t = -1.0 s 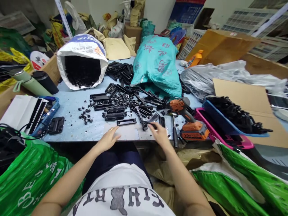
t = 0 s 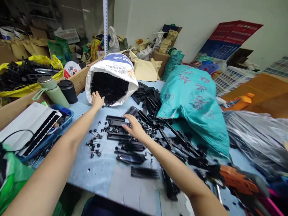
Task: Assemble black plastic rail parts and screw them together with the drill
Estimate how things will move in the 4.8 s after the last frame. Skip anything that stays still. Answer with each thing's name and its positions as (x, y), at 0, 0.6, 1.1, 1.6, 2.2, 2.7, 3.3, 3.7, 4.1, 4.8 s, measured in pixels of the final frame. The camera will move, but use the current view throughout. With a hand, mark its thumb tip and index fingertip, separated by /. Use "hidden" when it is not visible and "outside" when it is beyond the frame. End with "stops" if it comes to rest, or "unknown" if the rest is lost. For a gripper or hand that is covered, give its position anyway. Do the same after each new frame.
black slotted plastic rail: (145, 173) (145, 173) (145, 173) (145, 173) (145, 173) (139, 176) (141, 186) (143, 195) (143, 199) (133, 185)
handful of small black plastic links: hidden (105, 98) (96, 108) (91, 117) stops
short black plastic link: hidden hidden hidden (84, 140) (112, 201) (123, 192) (134, 206) (139, 214) (136, 199) hidden
right hand: (123, 124)/(122, 115) (110, 91)/(117, 92) (93, 108)/(97, 103) (99, 139)/(99, 135) (139, 190)/(135, 179) (142, 187)/(141, 175) (142, 200)/(139, 174) (144, 209)/(140, 180) (146, 194)/(143, 173) (167, 177)/(157, 174)

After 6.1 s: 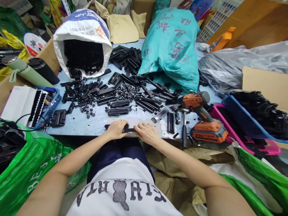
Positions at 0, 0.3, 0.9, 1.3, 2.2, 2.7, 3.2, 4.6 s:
black slotted plastic rail: (117, 127) (117, 125) (120, 126) (120, 126) (123, 126) (121, 127) (124, 156) (124, 152)
long black forked plastic arm: (133, 130) (134, 128) (139, 129) (139, 129) (136, 129) (135, 129) (140, 163) (138, 153)
left hand: (129, 134)/(127, 125) (130, 133)/(128, 124) (102, 121)/(103, 118) (105, 125)/(111, 124) (123, 134)/(124, 125) (129, 134)/(128, 125) (119, 149)/(122, 150) (120, 151)/(115, 147)
right hand: (134, 132)/(136, 129) (135, 132)/(137, 129) (144, 111)/(142, 111) (140, 116)/(138, 115) (132, 128)/(129, 123) (134, 132)/(132, 124) (142, 154)/(140, 156) (141, 158)/(144, 147)

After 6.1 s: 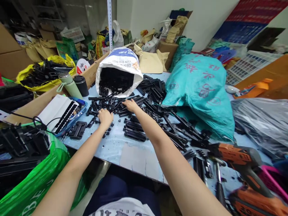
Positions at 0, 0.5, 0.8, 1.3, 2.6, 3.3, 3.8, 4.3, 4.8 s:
black slotted plastic rail: hidden (137, 114) (148, 159) (152, 166) (157, 190) (155, 189) (173, 177) (186, 164) (155, 166)
short black plastic link: hidden hidden (139, 153) (147, 160) (145, 191) (144, 186) hidden hidden hidden
short black plastic link: hidden hidden hidden hidden hidden hidden hidden (101, 129) (135, 160)
left hand: (112, 113)/(108, 113) (124, 135)/(127, 128) (137, 156)/(139, 145) (146, 163)/(149, 152) (149, 202)/(143, 203) (146, 193)/(145, 193) (122, 147)/(124, 144) (106, 133)/(103, 128) (132, 165)/(131, 156)
right hand: (127, 107)/(122, 102) (137, 119)/(135, 113) (148, 154)/(144, 143) (153, 169)/(151, 153) (155, 212)/(152, 195) (151, 199)/(151, 186) (173, 183)/(174, 176) (173, 162)/(177, 161) (150, 162)/(153, 156)

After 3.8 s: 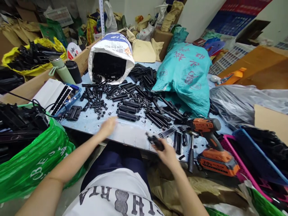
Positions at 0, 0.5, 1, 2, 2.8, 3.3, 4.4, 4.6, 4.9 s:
black slotted plastic rail: (156, 143) (166, 132) (140, 132) (145, 132) (195, 135) (136, 128) (139, 136) (136, 136) (139, 135)
short black plastic link: hidden (96, 109) (125, 129) (131, 133) hidden hidden hidden hidden hidden
short black plastic link: hidden hidden hidden hidden (91, 103) (126, 125) (129, 128) (128, 125) (131, 126)
left hand: (115, 123)/(116, 122) (100, 112)/(98, 109) (122, 132)/(122, 126) (130, 135)/(126, 139) (94, 108)/(96, 106) (119, 127)/(120, 126) (132, 133)/(133, 129) (130, 126)/(132, 123) (132, 129)/(132, 123)
right hand: (156, 146)/(157, 142) (156, 131)/(160, 131) (137, 128)/(140, 126) (136, 135)/(140, 131) (188, 133)/(196, 133) (131, 126)/(135, 123) (135, 125)/(135, 125) (136, 124)/(134, 128) (139, 123)/(134, 121)

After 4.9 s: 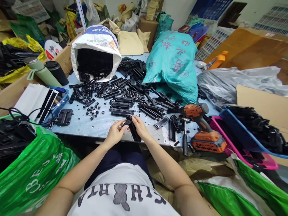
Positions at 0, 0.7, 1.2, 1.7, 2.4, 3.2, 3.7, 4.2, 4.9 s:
black slotted plastic rail: (134, 130) (130, 126) (131, 132) (119, 129) stops
short black plastic link: (126, 122) (125, 122) hidden hidden hidden hidden (111, 135) stops
long black forked plastic arm: hidden hidden (151, 106) (142, 127) (139, 130) (139, 128) (132, 132) stops
left hand: (126, 125)/(126, 119) (123, 126)/(126, 118) (126, 130)/(132, 125) (125, 131)/(126, 126) (131, 137)/(129, 126) (131, 136)/(128, 128) (102, 113)/(103, 111) (106, 125)/(107, 126) (109, 128)/(111, 126)
right hand: (132, 118)/(128, 117) (129, 128)/(127, 117) (148, 108)/(145, 102) (143, 130)/(142, 127) (135, 136)/(137, 134) (135, 134)/(137, 132) (141, 111)/(138, 112) (139, 114)/(137, 113) (128, 126)/(129, 128)

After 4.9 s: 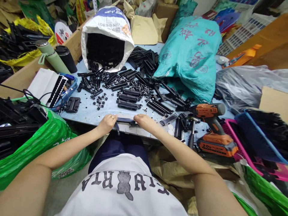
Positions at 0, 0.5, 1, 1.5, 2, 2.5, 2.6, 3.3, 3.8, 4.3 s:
black slotted plastic rail: (126, 120) (124, 121) (124, 121) (125, 122) (126, 123) (129, 122) (129, 123) (131, 123) hidden hidden
long black forked plastic arm: (136, 125) (136, 125) (136, 125) (136, 125) (139, 124) (142, 127) (143, 128) (142, 128) hidden hidden
black slotted plastic rail: hidden hidden hidden hidden hidden hidden hidden hidden (155, 102) (146, 126)
left hand: (115, 119)/(117, 117) (118, 123)/(113, 122) (119, 124)/(116, 128) (122, 125)/(121, 124) (135, 130)/(133, 122) (133, 128)/(132, 121) (132, 126)/(128, 123) (137, 133)/(139, 123) (105, 96)/(104, 94) (101, 93)/(99, 90)
right hand: (135, 120)/(136, 121) (131, 125)/(128, 117) (118, 122)/(113, 117) (129, 127)/(127, 117) (138, 131)/(135, 122) (140, 129)/(144, 124) (141, 131)/(148, 127) (146, 110)/(146, 108) (152, 105)/(153, 105) (148, 129)/(148, 125)

